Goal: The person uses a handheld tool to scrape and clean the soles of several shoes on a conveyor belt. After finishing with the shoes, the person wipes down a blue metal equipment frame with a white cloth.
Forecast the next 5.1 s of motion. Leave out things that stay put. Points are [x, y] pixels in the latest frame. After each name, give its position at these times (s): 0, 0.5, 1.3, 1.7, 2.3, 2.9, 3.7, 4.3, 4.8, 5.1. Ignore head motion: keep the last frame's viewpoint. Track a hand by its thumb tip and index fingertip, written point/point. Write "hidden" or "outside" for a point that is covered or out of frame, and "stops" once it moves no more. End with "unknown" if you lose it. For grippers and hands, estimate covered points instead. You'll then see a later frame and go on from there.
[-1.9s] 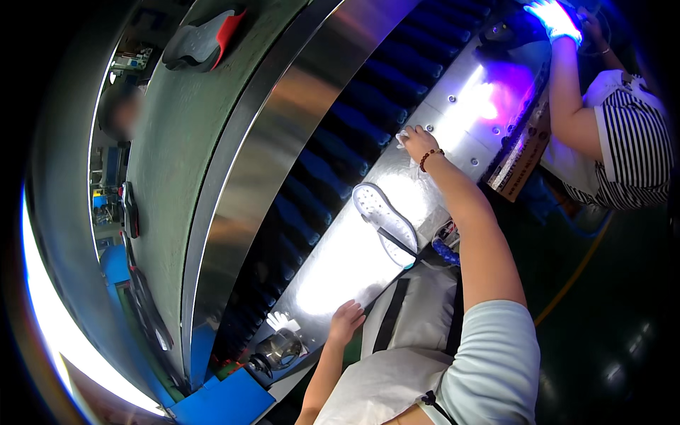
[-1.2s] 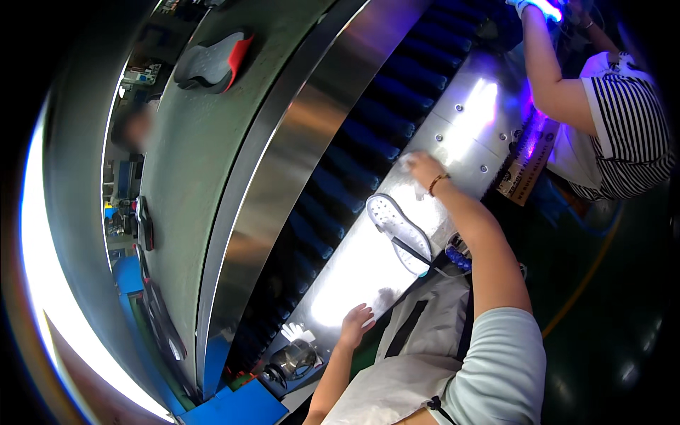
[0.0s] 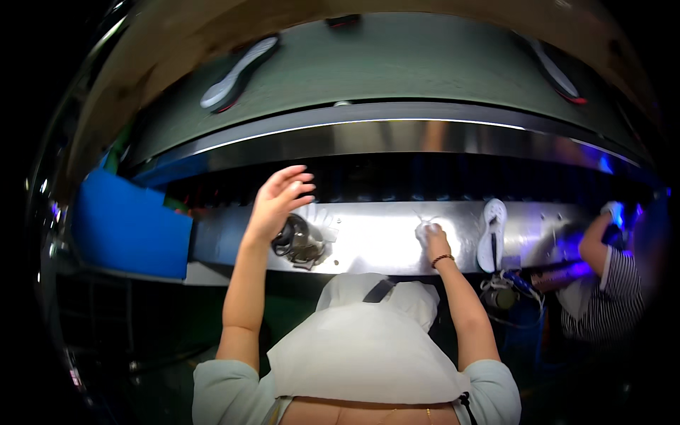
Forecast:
crumpled white cloth: [425, 232] [433, 247] stops
black-handled brush with tube: [494, 248] [494, 248] [512, 256] [509, 234] [519, 236] [519, 231] [479, 269] [535, 255] [533, 252] [538, 262]
grey and black shoe sole with red tip: [555, 72] [555, 72] [509, 79] [426, 124] [423, 156] [426, 230] [412, 240] [433, 238] [420, 210] [409, 198]
left hand: [308, 185]/[312, 170] [516, 148]/[520, 133] [488, 100]/[489, 90] [364, 160]/[367, 138] [366, 215]/[392, 182] [373, 208]/[419, 198] [369, 218]/[412, 203] [383, 207]/[427, 190] [363, 195]/[424, 157] [345, 192]/[406, 143]
right hand: [430, 239]/[430, 230] [486, 258]/[470, 257] [494, 239]/[491, 239] [499, 228]/[495, 227] [516, 232]/[515, 230] [509, 227]/[507, 218] [448, 262]/[446, 252] [489, 253]/[481, 240] [486, 254]/[481, 242] [489, 264]/[486, 250]

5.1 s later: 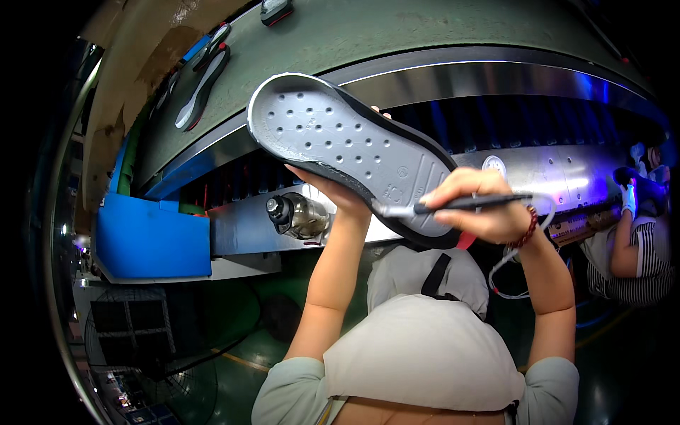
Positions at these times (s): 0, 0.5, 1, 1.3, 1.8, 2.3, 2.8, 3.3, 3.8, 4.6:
black-handled brush with tube: [455, 203] [477, 208] [458, 204] [435, 244] [444, 237] [451, 232] [465, 224] [487, 215] [509, 186] [467, 147]
grey and black shoe sole with red tip: [356, 159] [351, 158] [381, 118] [386, 115] [398, 111] [407, 109] [450, 155] [447, 193] [427, 186] [429, 188]
left hand: [287, 167]/[340, 108] [274, 166]/[313, 115] [314, 180]/[379, 131] [339, 179]/[384, 151] [348, 163]/[379, 142] [337, 157]/[372, 134] [392, 146]/[421, 148] [399, 173]/[424, 178] [369, 175]/[395, 174] [376, 169]/[437, 159]
right hand: [447, 214]/[439, 199] [469, 229]/[464, 216] [466, 212]/[460, 197] [436, 244]/[430, 230] [444, 239]/[439, 226] [450, 239]/[444, 223] [463, 237]/[454, 225] [483, 228]/[472, 220] [497, 206]/[486, 197] [458, 152]/[456, 142]

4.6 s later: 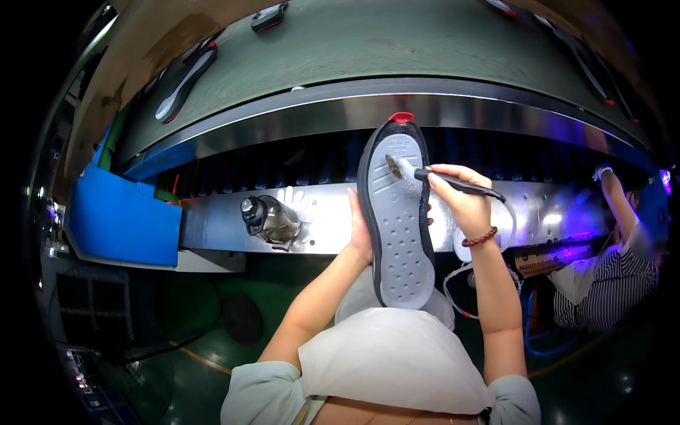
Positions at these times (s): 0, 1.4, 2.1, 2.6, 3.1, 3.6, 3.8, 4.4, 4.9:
black-handled brush with tube: [441, 178] [451, 235] [431, 261] [441, 250] [453, 244] [462, 258] [460, 261] [481, 242] [443, 222]
grey and black shoe sole with red tip: [398, 212] [360, 162] [382, 145] [423, 187] [409, 204] [396, 209] [396, 205] [392, 207] [415, 204]
left hand: [349, 188]/[410, 185] [285, 161]/[347, 118] [330, 184]/[371, 167] [394, 177]/[412, 183] [374, 188]/[396, 196] [353, 186]/[380, 190] [346, 186]/[374, 190] [323, 190]/[353, 192] [352, 197]/[383, 193]
right hand: [432, 183]/[431, 173] [435, 254]/[431, 240] [428, 270]/[421, 256] [439, 261]/[431, 252] [448, 262]/[439, 257] [461, 265]/[450, 261] [464, 260]/[455, 255] [480, 241]/[477, 232] [441, 227]/[433, 220]

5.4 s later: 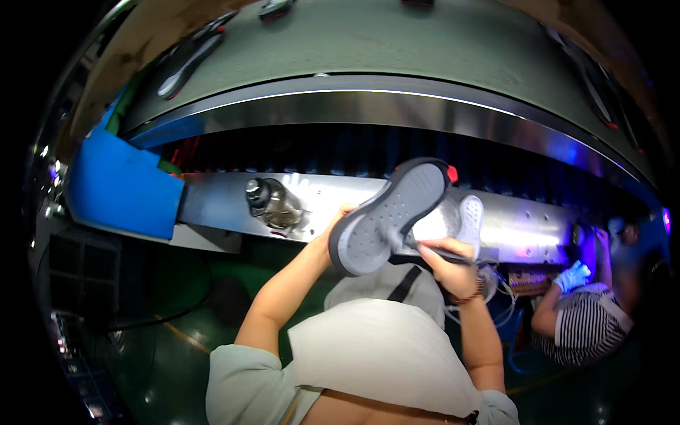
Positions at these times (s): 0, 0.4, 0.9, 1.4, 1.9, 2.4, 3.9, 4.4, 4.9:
black-handled brush with tube: [427, 249] [484, 239] [485, 255] [487, 251] [496, 258] [502, 239] [486, 216] [469, 261] [468, 273]
grey and black shoe sole with red tip: [391, 216] [288, 71] [246, 45] stops
grey and black shoe sole with red tip: [590, 85] [590, 85] [590, 85] [590, 85] [636, 135] [419, 105] [437, 228] [413, 194] [401, 172]
left hand: [356, 210]/[389, 208] [261, 91]/[284, 74] [237, 52]/[248, 49] [586, 109]/[584, 91] [582, 116]/[572, 103] [383, 122]/[384, 111] [390, 182]/[436, 180] [363, 170]/[429, 146] [351, 159]/[419, 126]
right hand: [431, 247]/[428, 239] [497, 242]/[491, 232] [493, 260]/[490, 252] [491, 254]/[486, 246] [493, 261]/[494, 252] [505, 241]/[505, 236] [473, 227]/[474, 215] [460, 259]/[462, 248] [466, 275]/[468, 265]

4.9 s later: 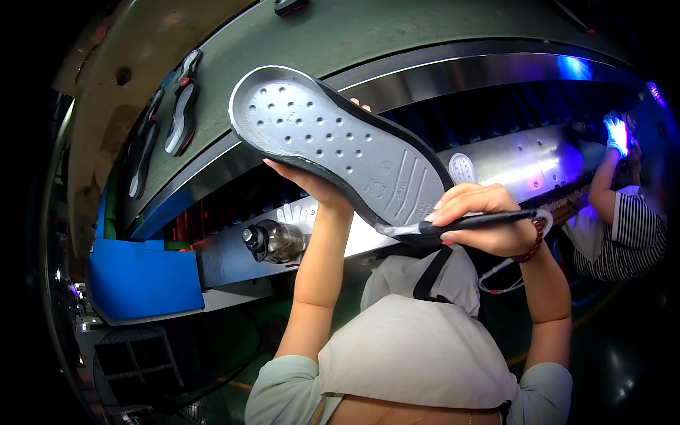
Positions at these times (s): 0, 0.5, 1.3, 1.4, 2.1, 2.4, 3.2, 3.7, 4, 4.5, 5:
black-handled brush with tube: [455, 223] [467, 206] [441, 239] [447, 231] [476, 240] [491, 219] [513, 196] [535, 227] [497, 181] [500, 249] [509, 178]
grey and black shoe sole with red tip: [340, 154] [353, 126] [382, 118] [384, 118] [440, 122] [461, 173] [451, 179] [440, 192] [455, 188] [440, 176] [446, 161]
left hand: [268, 163]/[322, 99] [281, 146]/[337, 103] [325, 165]/[374, 135] [329, 162]/[375, 134] [370, 129]/[407, 128] [424, 151]/[441, 158] [401, 159]/[422, 165] [372, 159]/[411, 165] [408, 164]/[457, 168] [393, 157]/[440, 151] [387, 149]/[431, 132]
right hand: [455, 226]/[448, 213] [472, 212]/[466, 198] [440, 242]/[436, 227] [445, 235]/[440, 220] [468, 249]/[461, 239] [482, 241]/[474, 233] [510, 210]/[503, 205] [532, 233]/[530, 222] [500, 184]/[496, 174] [486, 243]/[484, 235] [493, 199]/[488, 186]

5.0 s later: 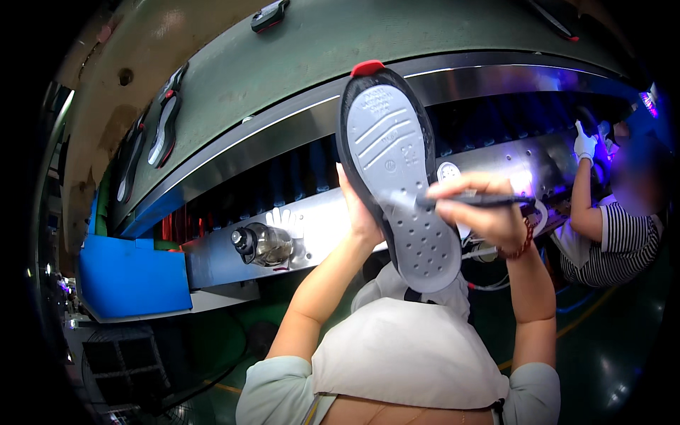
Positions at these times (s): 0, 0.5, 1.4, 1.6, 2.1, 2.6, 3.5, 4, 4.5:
black-handled brush with tube: [459, 201] [446, 249] [436, 207] [445, 232] [447, 226] [455, 222] [485, 219] [450, 191] [467, 220]
grey and black shoe sole with red tip: [396, 178] [345, 152] [371, 116] [389, 116] [421, 168] [404, 179] [395, 188] [422, 185] [412, 171]
left hand: [335, 166]/[386, 147] [287, 155]/[348, 113] [317, 168]/[362, 141] [339, 163]/[372, 150] [358, 170]/[395, 164] [349, 159]/[382, 163] [316, 181]/[343, 180] [359, 187]/[383, 186] [362, 164]/[385, 162]
right hand: [438, 224]/[433, 210] [439, 248]/[432, 238] [441, 217]/[436, 201] [438, 238]/[429, 224] [442, 236]/[432, 227] [458, 231]/[448, 226] [484, 219]/[480, 210] [450, 198]/[443, 188] [479, 215]/[470, 207]

